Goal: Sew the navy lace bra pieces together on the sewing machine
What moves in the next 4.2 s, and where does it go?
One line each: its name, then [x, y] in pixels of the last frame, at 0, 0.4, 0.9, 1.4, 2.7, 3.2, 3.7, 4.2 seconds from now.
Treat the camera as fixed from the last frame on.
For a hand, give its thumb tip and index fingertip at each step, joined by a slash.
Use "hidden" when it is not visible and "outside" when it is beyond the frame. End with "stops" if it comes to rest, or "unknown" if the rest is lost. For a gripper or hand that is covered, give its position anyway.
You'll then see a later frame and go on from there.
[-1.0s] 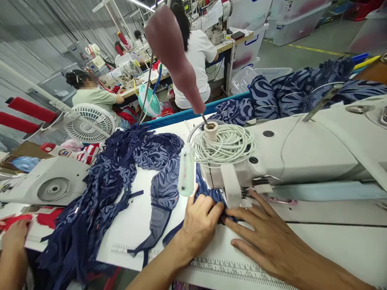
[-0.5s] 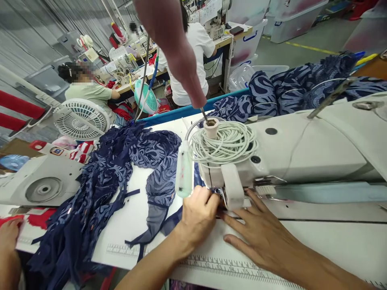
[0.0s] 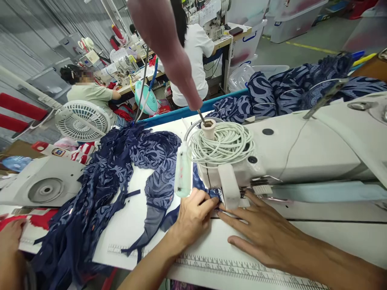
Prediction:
navy lace bra: [180, 197] [174, 197] [172, 192] [174, 193] [166, 187] [142, 227] [178, 219] [175, 210]
left hand: [209, 205]/[219, 201] [206, 199]/[214, 197] [208, 199]/[216, 196] [209, 204]/[220, 196] [168, 208]/[182, 203] [108, 252]/[119, 238] [190, 178]/[196, 169] [215, 199]/[213, 185]
right hand: [229, 235]/[220, 220] [226, 224]/[216, 207] [227, 223]/[212, 204] [239, 206]/[240, 218] [231, 219]/[210, 216] [163, 248]/[159, 253] [225, 232]/[215, 220] [230, 221]/[216, 211]

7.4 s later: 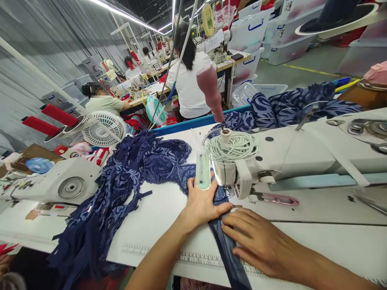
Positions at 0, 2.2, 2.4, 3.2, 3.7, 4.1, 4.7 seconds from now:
left hand: [231, 205]/[222, 181] [216, 213]/[221, 198] [211, 215]/[216, 200] [213, 215]/[218, 199] [221, 212]/[225, 197] [222, 204]/[224, 199] [218, 198]/[222, 196]

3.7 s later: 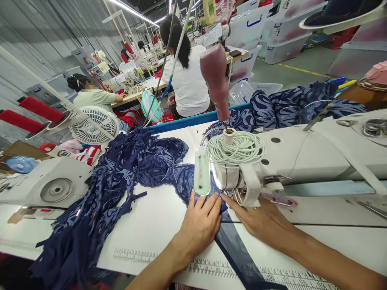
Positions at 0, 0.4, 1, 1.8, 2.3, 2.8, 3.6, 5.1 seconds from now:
navy lace bra: [186, 180] [186, 177] [189, 177] [181, 192] [185, 198] [183, 204] [192, 203] hidden
pink thread snips: [280, 201] [280, 201] [280, 201] hidden hidden [254, 233] [214, 232] [334, 225]
left hand: [220, 215]/[223, 199] [220, 207]/[223, 201] [216, 200]/[220, 198] [162, 203]/[166, 212] [177, 215]/[175, 214] [184, 219]/[181, 228] [205, 232]/[199, 225] unknown
right hand: [247, 206]/[227, 196] [247, 210]/[231, 205] [239, 216]/[228, 208] unknown

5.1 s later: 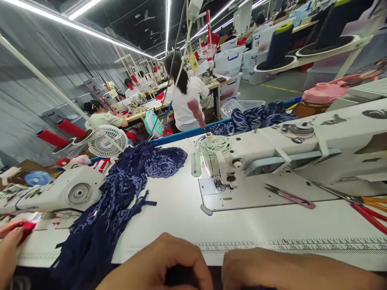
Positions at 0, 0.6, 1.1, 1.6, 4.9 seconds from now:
navy lace bra: [184, 278] [217, 224] [211, 227] [193, 234] [223, 197]
left hand: outside [183, 219]/[180, 220] [178, 224]/[177, 226] [184, 226]/[179, 229] [173, 212]/[184, 207]

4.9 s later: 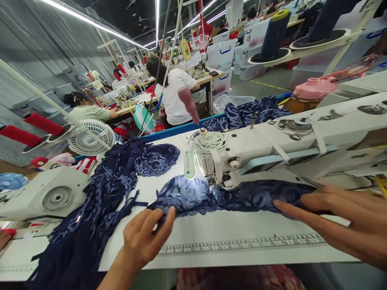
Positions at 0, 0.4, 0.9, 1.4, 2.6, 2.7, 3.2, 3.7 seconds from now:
left hand: [163, 216]/[176, 211] [208, 226]/[214, 217] [230, 232]/[220, 208] [242, 252]/[225, 212] [210, 211]/[214, 200] [212, 214]/[215, 202] [212, 217]/[218, 205] [215, 223]/[221, 210]
right hand: [306, 204]/[277, 198] [241, 219]/[218, 214] [218, 197]/[217, 199] [209, 190]/[217, 193] [222, 198]/[208, 192] [221, 198]/[208, 192] [226, 198]/[209, 195] [231, 194]/[210, 194]

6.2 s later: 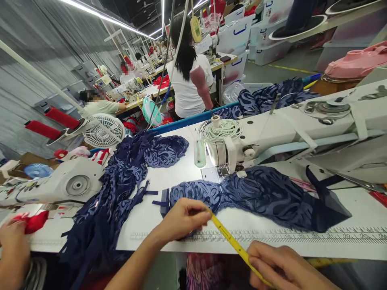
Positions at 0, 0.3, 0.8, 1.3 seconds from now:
yellow measuring tape: [233, 242] [230, 225] [230, 215] [228, 215]
left hand: [210, 214]/[213, 222] [220, 189]/[218, 194] [216, 180]/[221, 185] [221, 190]/[223, 192]

